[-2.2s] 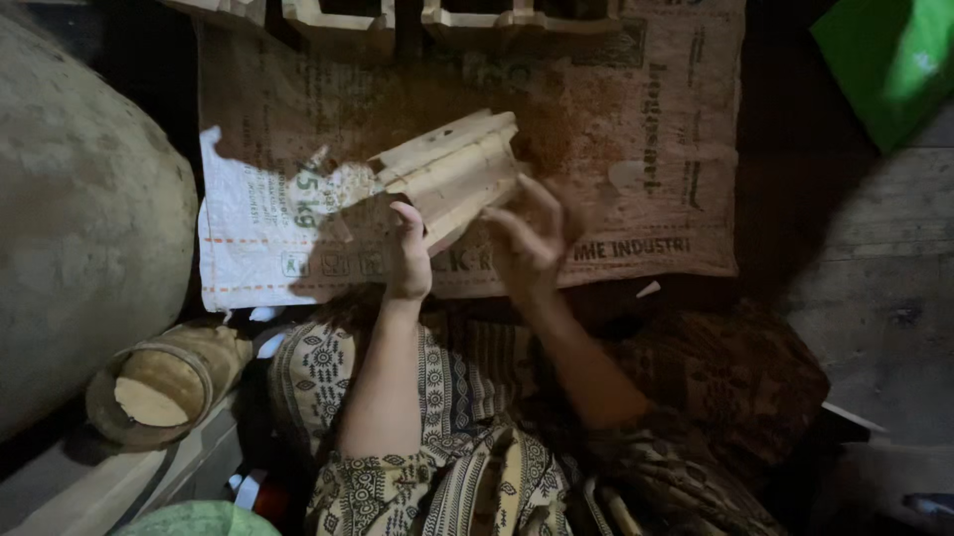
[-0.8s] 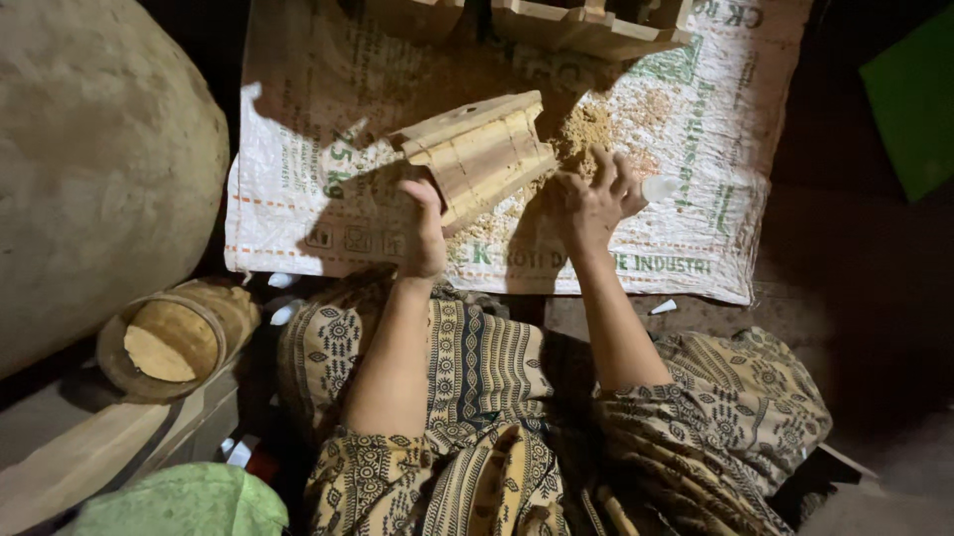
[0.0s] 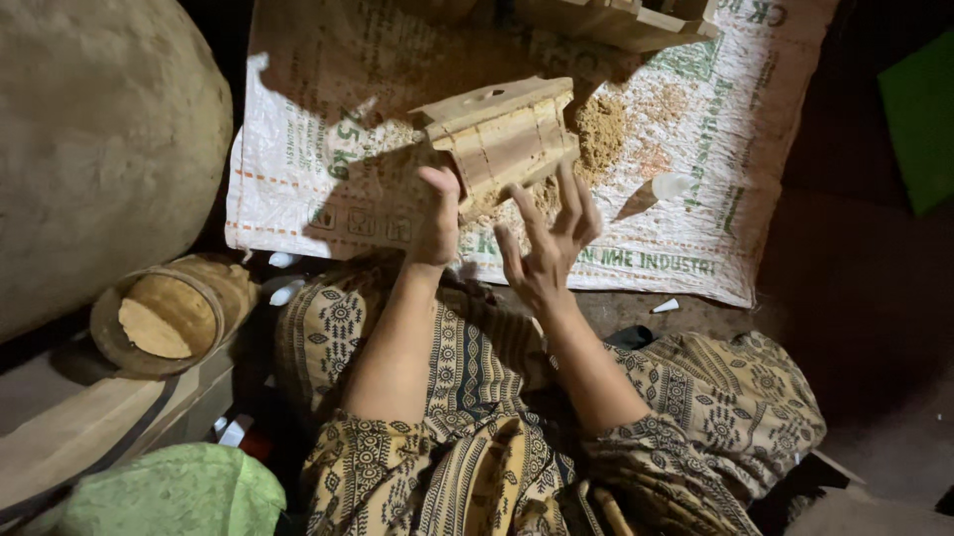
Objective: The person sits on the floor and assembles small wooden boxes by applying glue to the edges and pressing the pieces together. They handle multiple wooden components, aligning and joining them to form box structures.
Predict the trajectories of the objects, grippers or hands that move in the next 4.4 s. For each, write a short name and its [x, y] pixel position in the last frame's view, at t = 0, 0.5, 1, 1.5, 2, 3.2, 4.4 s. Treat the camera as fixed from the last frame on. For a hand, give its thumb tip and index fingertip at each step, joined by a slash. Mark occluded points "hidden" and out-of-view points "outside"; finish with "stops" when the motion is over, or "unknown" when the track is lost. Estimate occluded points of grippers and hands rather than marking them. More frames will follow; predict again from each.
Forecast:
small wooden box: [499, 146] [504, 148] [503, 146] [503, 146] [502, 157] [501, 164] [476, 149]
left hand: [457, 181]/[453, 164] [451, 184]/[462, 170] [447, 169]/[443, 143] [456, 161]/[479, 125] [427, 173]/[442, 149] [424, 186]/[435, 166] [398, 170]/[419, 148]
right hand: [499, 224]/[509, 184] [478, 232]/[492, 186] [466, 252]/[462, 220] [462, 235]/[469, 204] [560, 185]/[584, 154] [573, 190]/[589, 157] [581, 173]/[584, 171]

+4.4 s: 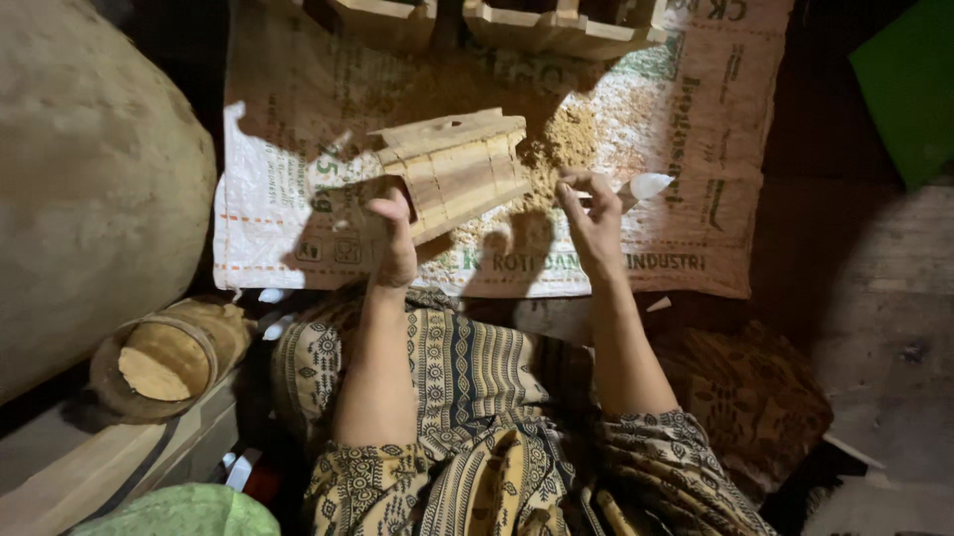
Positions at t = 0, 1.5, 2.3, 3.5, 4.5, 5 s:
small wooden box: [453, 171] [463, 178] [477, 186] [464, 176] [449, 172] [472, 175]
left hand: [379, 199]/[399, 175] [413, 206]/[409, 173] [420, 209]/[429, 179] [400, 211]/[410, 173] [397, 200]/[405, 170] [410, 195]/[415, 163]
right hand: [555, 185]/[558, 182] [565, 187]/[567, 180] [530, 206]/[547, 183] [514, 224]/[524, 190] [555, 177]/[561, 171] [552, 190]/[557, 198]

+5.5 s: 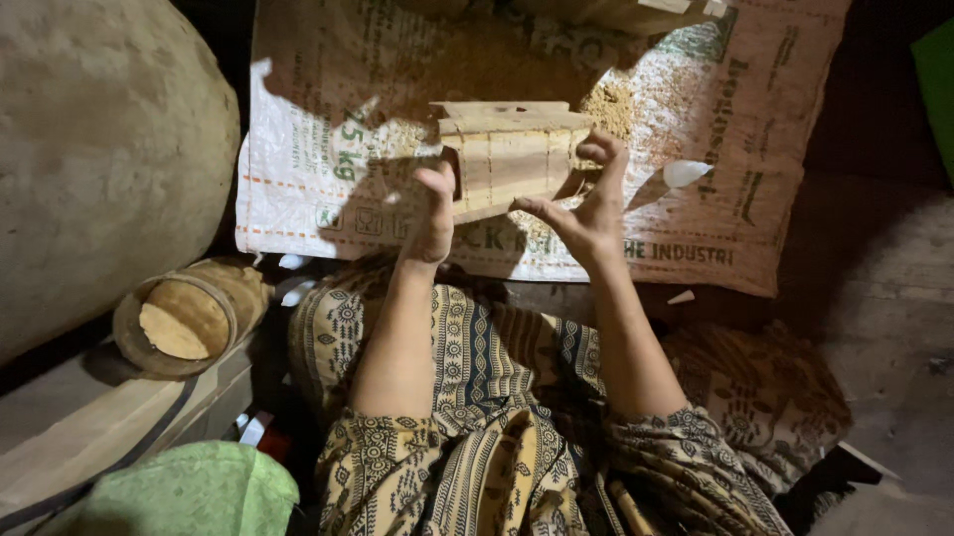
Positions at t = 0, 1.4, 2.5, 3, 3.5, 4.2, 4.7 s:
left hand: [433, 179]/[450, 153] [439, 171]/[456, 134] [437, 191]/[429, 166] [421, 175]/[428, 178] [425, 175]/[433, 143] [436, 185]/[458, 145] [431, 182]/[448, 145]
right hand: [520, 198]/[601, 127] [558, 185]/[600, 141] [572, 188]/[589, 162] [594, 160]/[604, 141] [573, 175]/[569, 183] [559, 193]/[582, 155] [573, 188]/[586, 156]

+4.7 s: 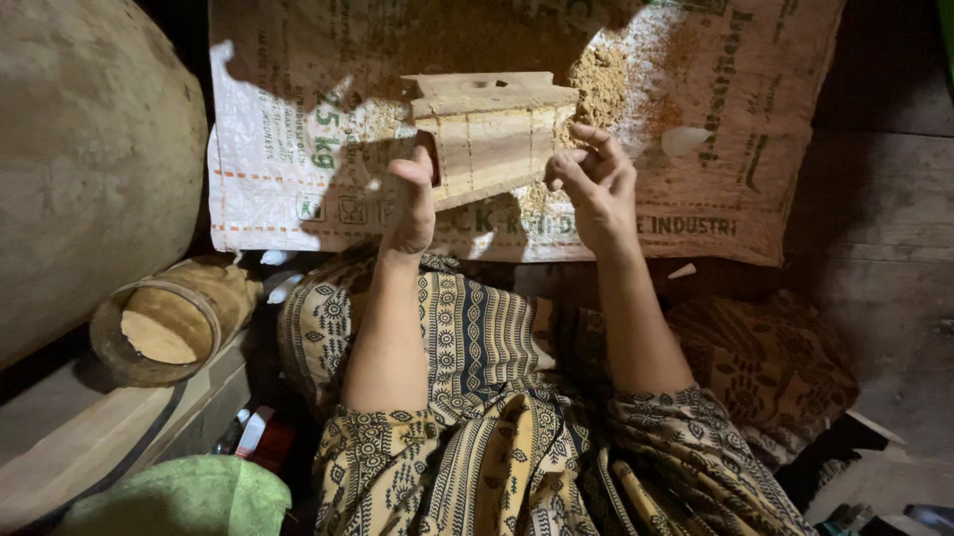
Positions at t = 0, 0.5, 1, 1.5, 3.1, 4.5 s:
left hand: [410, 165]/[427, 123] [413, 165]/[430, 124] [408, 163]/[419, 127] [420, 164]/[426, 133] [404, 164]/[436, 96] [427, 177]/[454, 115]
right hand: [562, 163]/[575, 127] [553, 171]/[578, 127] [582, 145]/[583, 134] [519, 169]/[518, 175] [528, 163]/[553, 146] [454, 224]/[453, 188]

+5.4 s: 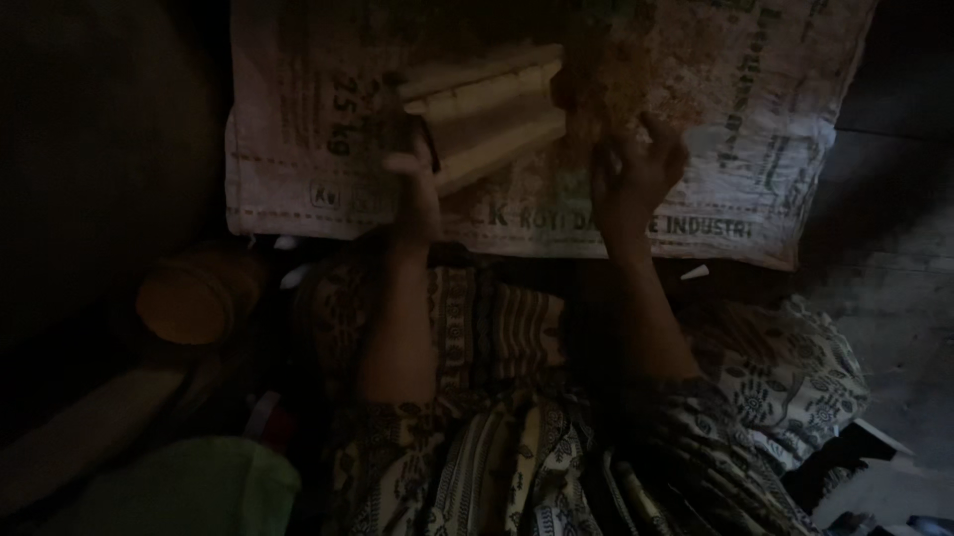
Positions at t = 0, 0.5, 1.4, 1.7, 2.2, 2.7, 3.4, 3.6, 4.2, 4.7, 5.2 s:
small wooden box: [480, 115] [499, 124] [519, 136] [518, 137] [512, 131] [513, 133] [501, 125] [505, 128] [512, 131] [519, 127] [520, 123]
left hand: [407, 130]/[416, 87] [438, 138]/[434, 101] [459, 153]/[459, 106] [464, 152]/[464, 101] [437, 156]/[438, 115] [436, 155]/[444, 111] [428, 164]/[441, 119] [434, 147]/[446, 102] [452, 136]/[459, 111] [488, 168]/[464, 130] [462, 159]/[458, 120]
right hand: [607, 136]/[610, 128] [599, 145]/[594, 153] [533, 180]/[575, 131] [533, 183]/[582, 132] [562, 175]/[578, 132] [583, 168]/[582, 135] [527, 191]/[525, 176] [598, 142]/[602, 140] [534, 163]/[539, 170] [490, 209]/[485, 188] [483, 218]/[484, 174]

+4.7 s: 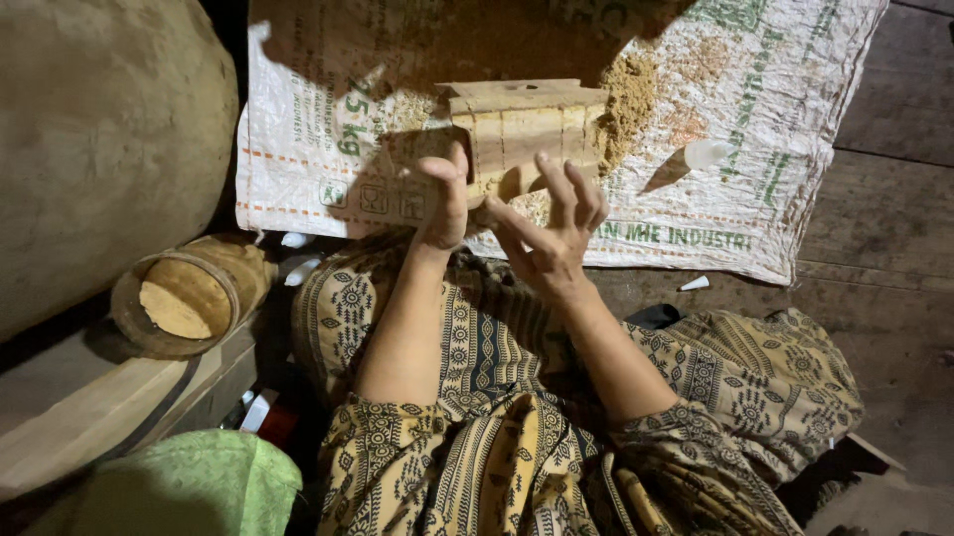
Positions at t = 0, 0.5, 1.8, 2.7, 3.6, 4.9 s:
small wooden box: [525, 137] [526, 133] [528, 130] [497, 141] [522, 141] [533, 138]
small white glue bottle: [705, 155] [705, 155] [705, 155] [692, 160] [558, 225] [536, 232]
left hand: [493, 176]/[470, 137] [469, 165]/[466, 128] [468, 169]/[472, 146] [441, 186]/[447, 148] [449, 142]/[477, 102] [447, 167]/[432, 130]
right hand: [497, 215]/[493, 194] [490, 224]/[493, 180] [491, 227]/[486, 185] [686, 170]/[703, 158] [538, 228]/[548, 213] [535, 239]/[540, 220]

